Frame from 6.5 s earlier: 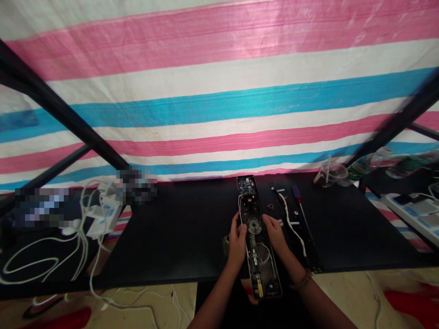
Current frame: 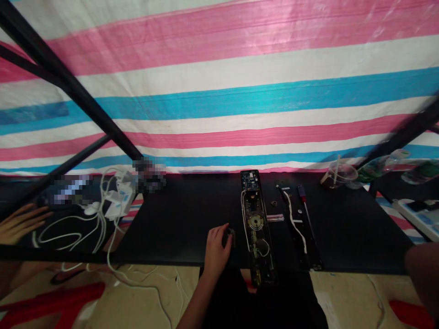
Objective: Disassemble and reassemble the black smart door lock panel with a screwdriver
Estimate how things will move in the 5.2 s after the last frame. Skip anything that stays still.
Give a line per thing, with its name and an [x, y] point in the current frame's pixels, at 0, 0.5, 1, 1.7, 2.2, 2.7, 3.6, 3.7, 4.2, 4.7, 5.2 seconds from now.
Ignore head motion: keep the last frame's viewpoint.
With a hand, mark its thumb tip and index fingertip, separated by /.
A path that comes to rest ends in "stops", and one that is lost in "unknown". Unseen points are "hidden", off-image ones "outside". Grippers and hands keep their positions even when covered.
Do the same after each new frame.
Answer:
small brass plate: [231, 238] [231, 237] [232, 231] [238, 234] [245, 228] [261, 225] stops
small metal ring: [274, 203] [274, 203] [274, 203] [260, 207] hidden hidden hidden hidden hidden hidden hidden
white connector cable: [293, 222] [293, 222] [293, 222] [293, 222] [293, 222] [293, 222] [285, 219] [287, 218] [289, 238] [288, 236] hidden
left hand: [229, 235]/[229, 225] [228, 234]/[229, 227] [228, 229]/[228, 223] [235, 231]/[234, 227] [240, 224]/[240, 218] [258, 224]/[260, 218] [252, 229]/[242, 212] [252, 229]/[238, 212] [252, 230]/[243, 216] stops

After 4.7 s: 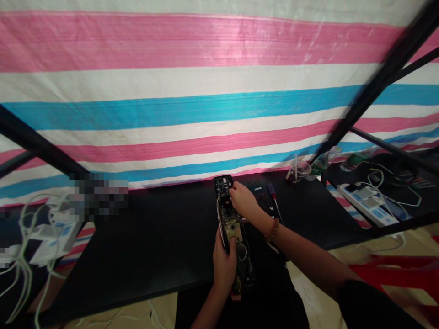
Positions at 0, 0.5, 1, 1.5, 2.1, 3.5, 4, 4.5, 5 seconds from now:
right hand: [233, 196]/[231, 197] [219, 199]/[218, 198] [219, 199]/[220, 199] [219, 199]/[218, 199] [219, 197]/[218, 199] [229, 216]/[224, 216] [230, 214]/[226, 214] [225, 214]/[225, 216] [224, 215]/[225, 217]

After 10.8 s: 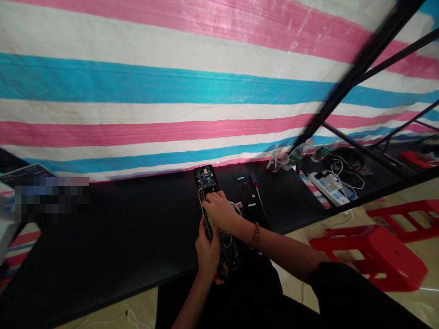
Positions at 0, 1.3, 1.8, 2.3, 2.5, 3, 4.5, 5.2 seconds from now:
black smart lock panel body: [216, 222] [228, 212] [228, 212] [228, 212] [228, 212] [228, 212] [228, 212] [223, 213]
white connector cable: [237, 209] [235, 204] [234, 205] [232, 195] [230, 190] [212, 179] [235, 205] [235, 205]
black metal back plate: [252, 207] [255, 204] [256, 204] [258, 200] [266, 201] [252, 200] [217, 216] [215, 219]
left hand: [215, 225]/[204, 216] [246, 234]/[251, 234] [248, 234]/[252, 233] unknown
right hand: [205, 209]/[204, 210] [271, 233]/[269, 236] [270, 230]/[268, 234] [277, 226]/[274, 228] [293, 229]/[289, 230] [300, 252]/[293, 255] [227, 269]/[235, 236] [222, 272]/[235, 241]

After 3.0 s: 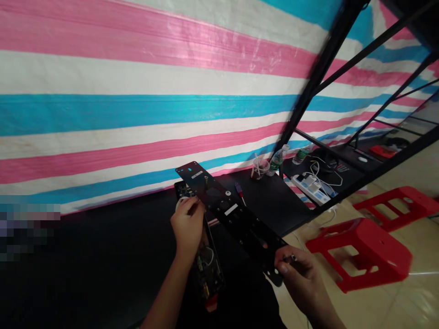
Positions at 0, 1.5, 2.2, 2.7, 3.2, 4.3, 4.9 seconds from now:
white connector cable: [182, 200] [206, 225] stops
black metal back plate: [231, 214] [201, 235] stops
left hand: [202, 200]/[205, 199] [188, 225]/[179, 214] [190, 230]/[181, 220] [190, 229]/[182, 217] [191, 231]/[183, 218] [194, 250]/[185, 238] [195, 252]/[186, 238]
right hand: [278, 264]/[274, 268] [214, 295]/[221, 255] [210, 299]/[221, 261] [210, 291]/[213, 276] [220, 293]/[211, 288] [221, 295]/[217, 288] [217, 291]/[212, 288]

